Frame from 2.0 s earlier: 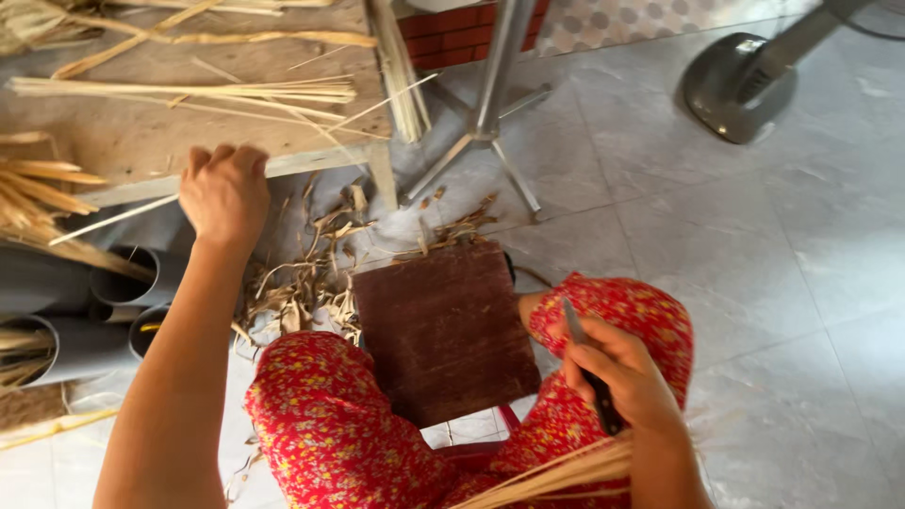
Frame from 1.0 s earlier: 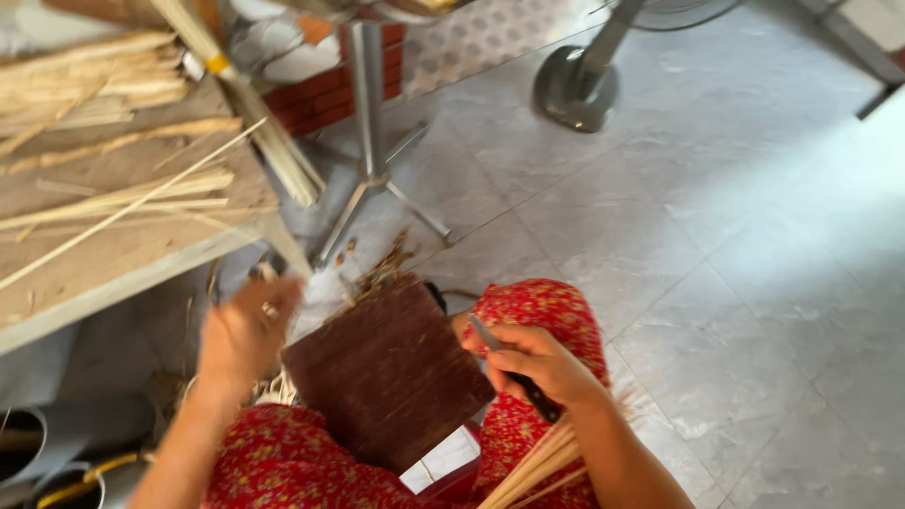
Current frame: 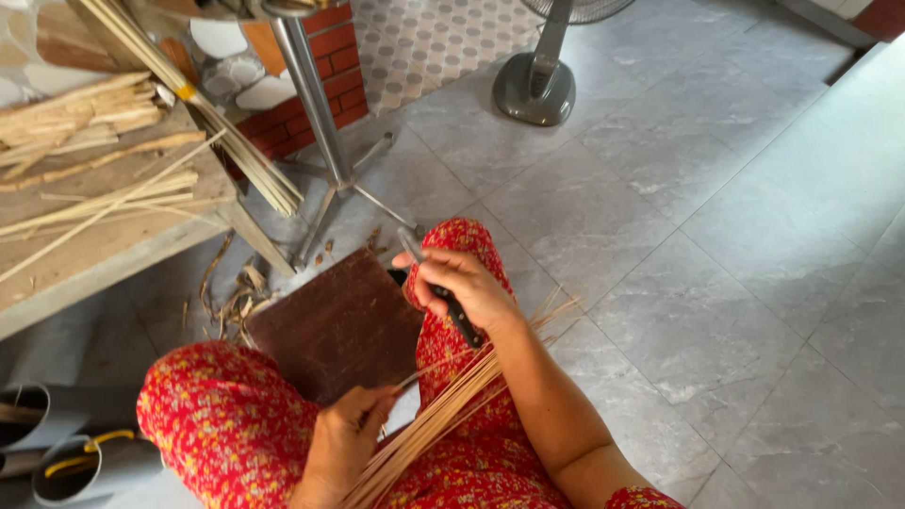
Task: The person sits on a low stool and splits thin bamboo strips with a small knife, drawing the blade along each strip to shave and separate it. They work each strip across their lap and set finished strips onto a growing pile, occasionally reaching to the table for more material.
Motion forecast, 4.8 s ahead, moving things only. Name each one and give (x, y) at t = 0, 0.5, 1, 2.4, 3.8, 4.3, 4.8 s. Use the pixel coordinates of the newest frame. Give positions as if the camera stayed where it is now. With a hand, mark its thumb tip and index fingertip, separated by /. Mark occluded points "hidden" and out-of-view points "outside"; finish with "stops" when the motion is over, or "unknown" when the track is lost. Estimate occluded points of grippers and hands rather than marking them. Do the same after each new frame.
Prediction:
small black-handled knife: (440, 288) (481, 350) (442, 357) (451, 349) (417, 381) (434, 352) (536, 288)
thin bamboo strip: (413, 378) (320, 331) (397, 336) (401, 335) (383, 338) (400, 331) (382, 369)
left hand: (389, 401)/(391, 387) (308, 383)/(336, 386) (363, 396)/(374, 380) (357, 393)/(361, 377) (368, 387)/(375, 375) (359, 393)/(366, 382) (329, 418)/(337, 409)
right hand: (424, 265)/(399, 261) (463, 331)/(433, 305) (419, 341)/(397, 323) (434, 330)/(409, 314) (394, 370)/(369, 347) (414, 334)/(391, 323) (528, 260)/(516, 245)

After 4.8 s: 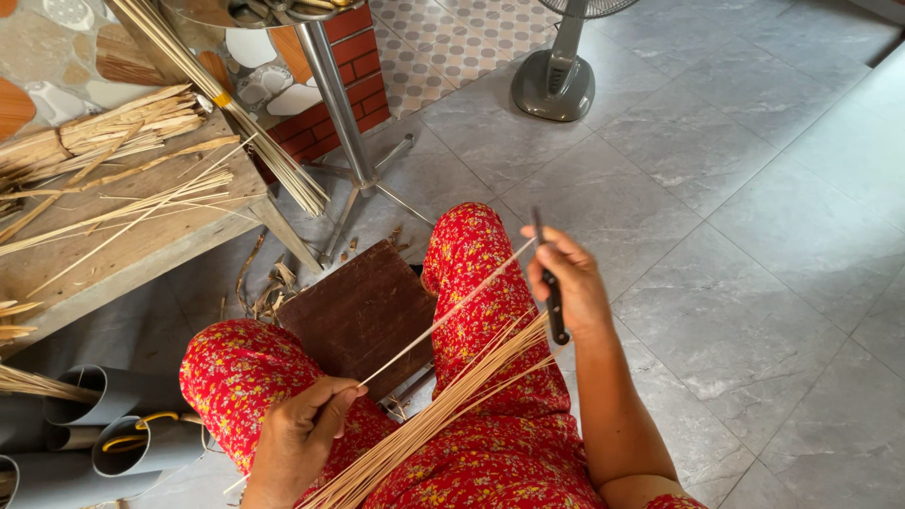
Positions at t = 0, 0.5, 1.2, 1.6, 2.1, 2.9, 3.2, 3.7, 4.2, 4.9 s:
small black-handled knife: (549, 276) (430, 358) (503, 299) (541, 280) (448, 360) (462, 336) (440, 357) (478, 313) (528, 281) (469, 345)
thin bamboo strip: (400, 353) (391, 315) (395, 341) (314, 330) (122, 377) (401, 325) (396, 349) (403, 349) (404, 359) (380, 333)
left hand: (351, 398)/(358, 390) (377, 375)/(385, 367) (348, 394)/(359, 388) (294, 386)/(305, 368) (92, 384)/(86, 385) (345, 374)/(342, 353) (376, 383)/(378, 376) (362, 407)/(368, 402) (356, 417)/(365, 411) (337, 401)/(346, 395)
right hand: (540, 249)/(528, 234) (419, 354)/(395, 327) (487, 273)/(472, 263) (531, 249)/(520, 227) (429, 350)/(403, 340) (445, 325)/(424, 303) (420, 343)/(400, 326) (461, 294)/(446, 277) (516, 260)/(507, 242) (458, 333)/(445, 280)

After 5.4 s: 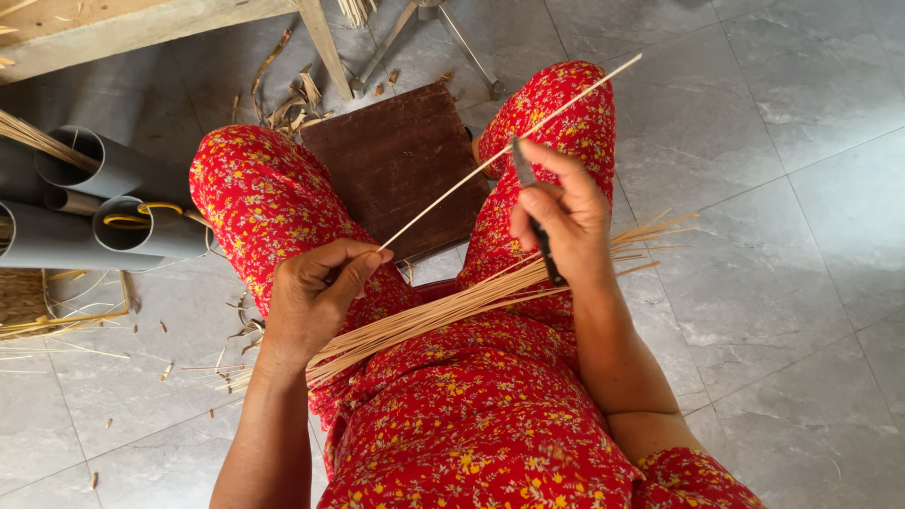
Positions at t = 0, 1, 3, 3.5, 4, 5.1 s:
small black-handled knife: (536, 212) (546, 213) hidden hidden hidden (617, 162)
thin bamboo strip: (436, 204) (455, 222) (410, 165) (403, 157) (380, 148) (429, 212)
left hand: (375, 259)/(383, 256) (403, 264)/(409, 258) (365, 212)/(376, 210) (362, 209)/(370, 204) (348, 206)/(341, 192) (369, 256)/(368, 244)
right hand: (527, 193)/(529, 147) (534, 187)/(519, 169) unknown

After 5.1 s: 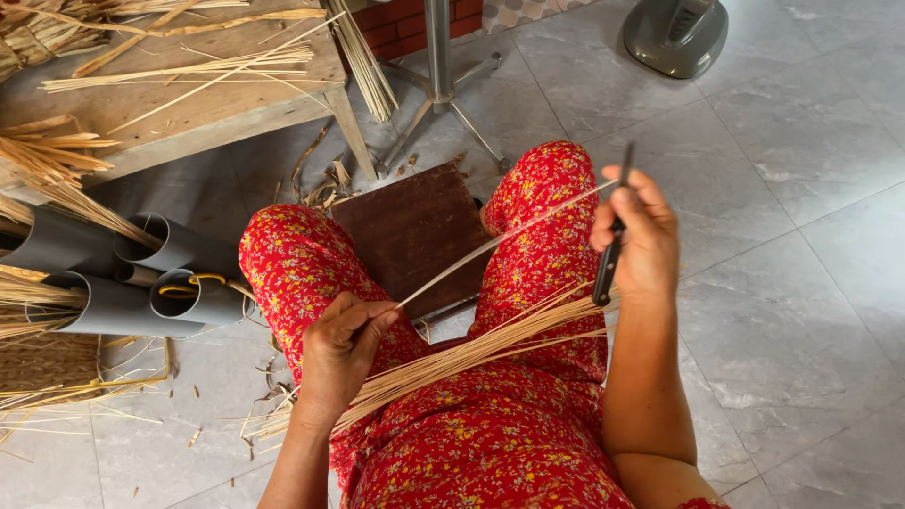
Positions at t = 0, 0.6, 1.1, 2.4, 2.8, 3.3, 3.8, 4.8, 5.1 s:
small black-handled knife: (615, 223) (494, 283) (460, 305) (495, 287) (599, 237) (477, 307) (549, 253) (512, 278) (576, 241)
thin bamboo strip: (445, 273) (443, 266) (449, 260) (448, 270) (437, 286) (456, 266) (441, 281) (435, 280) (428, 288)
left hand: (392, 314)/(392, 303) (407, 305)/(403, 285) (411, 302)/(419, 296) (408, 310)/(414, 307) (381, 323)/(388, 318) (413, 302)/(416, 299) (395, 317)/(402, 314) (395, 315)/(400, 312) (382, 323)/(388, 318)
right hand: (620, 192)/(612, 172) (474, 260)/(452, 249) (440, 293)/(419, 273) (478, 269)/(459, 254) (595, 207)/(589, 185) (467, 294)/(447, 263) (539, 228)/(525, 212) (495, 258)/(475, 246) (570, 214)/(560, 193)

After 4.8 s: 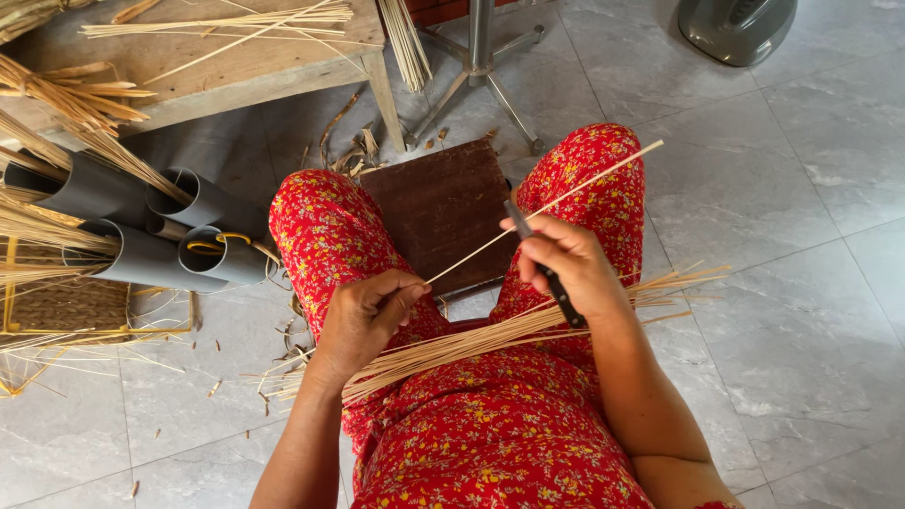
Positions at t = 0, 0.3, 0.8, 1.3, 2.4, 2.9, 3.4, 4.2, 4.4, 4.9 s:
small black-handled knife: (543, 264) (613, 232) (553, 270) (566, 237) (532, 272) (557, 247) (657, 204) (595, 251) (614, 285) (613, 284)
thin bamboo strip: (464, 259) (456, 267) (458, 246) (439, 205) (417, 234) (459, 280) (329, 278) (229, 96) (241, 85) hidden
left hand: (421, 291)/(426, 288) (407, 297)/(413, 293) (418, 281)/(419, 280) (446, 293)/(440, 277) (407, 256)/(432, 246) (428, 314)/(448, 322) (326, 271)/(352, 281) (236, 75)/(235, 69) (239, 60)/(237, 59) (270, 82)/(271, 76)
right hand: (527, 242)/(508, 227) (611, 202)/(602, 180) (544, 249)/(526, 214) (567, 208)/(557, 177) (525, 253)/(512, 208) (545, 223)/(529, 207) (663, 170)/(659, 151) (583, 227)/(563, 218) (602, 262)/(580, 251) (601, 265)/(579, 254)

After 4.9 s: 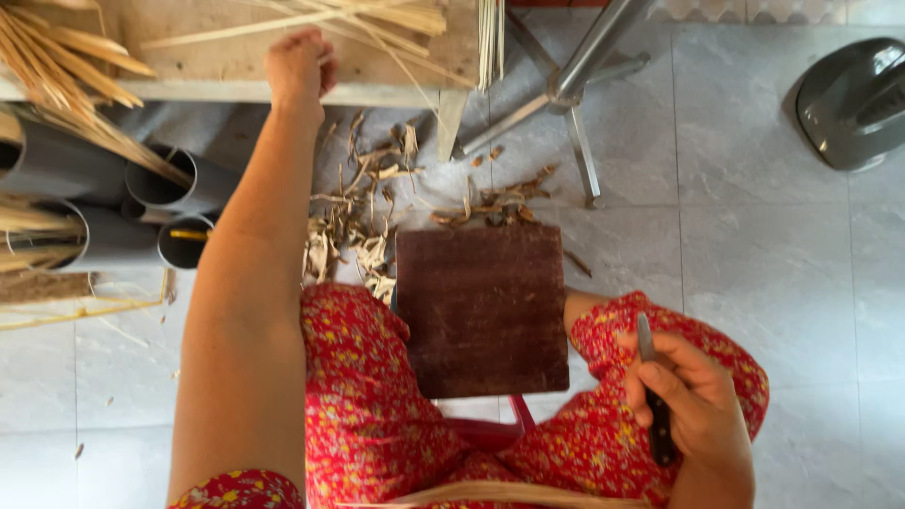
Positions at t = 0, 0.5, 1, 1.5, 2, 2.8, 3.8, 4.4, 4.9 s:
small black-handled knife: (653, 390) (663, 353) (727, 431) (638, 380) (679, 440) (556, 392) hidden (628, 417) (531, 428)
thin bamboo strip: hidden hidden hidden (491, 427) (511, 408) (522, 344) (498, 383) (586, 355) (544, 383)
left hand: (324, 17)/(326, 7) (456, 272)/(473, 252) (455, 473)/(454, 450) (475, 426)/(466, 418) (507, 405)/(502, 400) (501, 355)/(506, 348) (514, 400)/(525, 383) (535, 489)/(557, 485) (479, 420)/(487, 405)
right hand: (647, 365)/(625, 339) (674, 310)/(657, 313) (757, 392)/(737, 417) (654, 354)/(633, 323) (696, 426)/(676, 392) (546, 372)/(535, 331) unknown

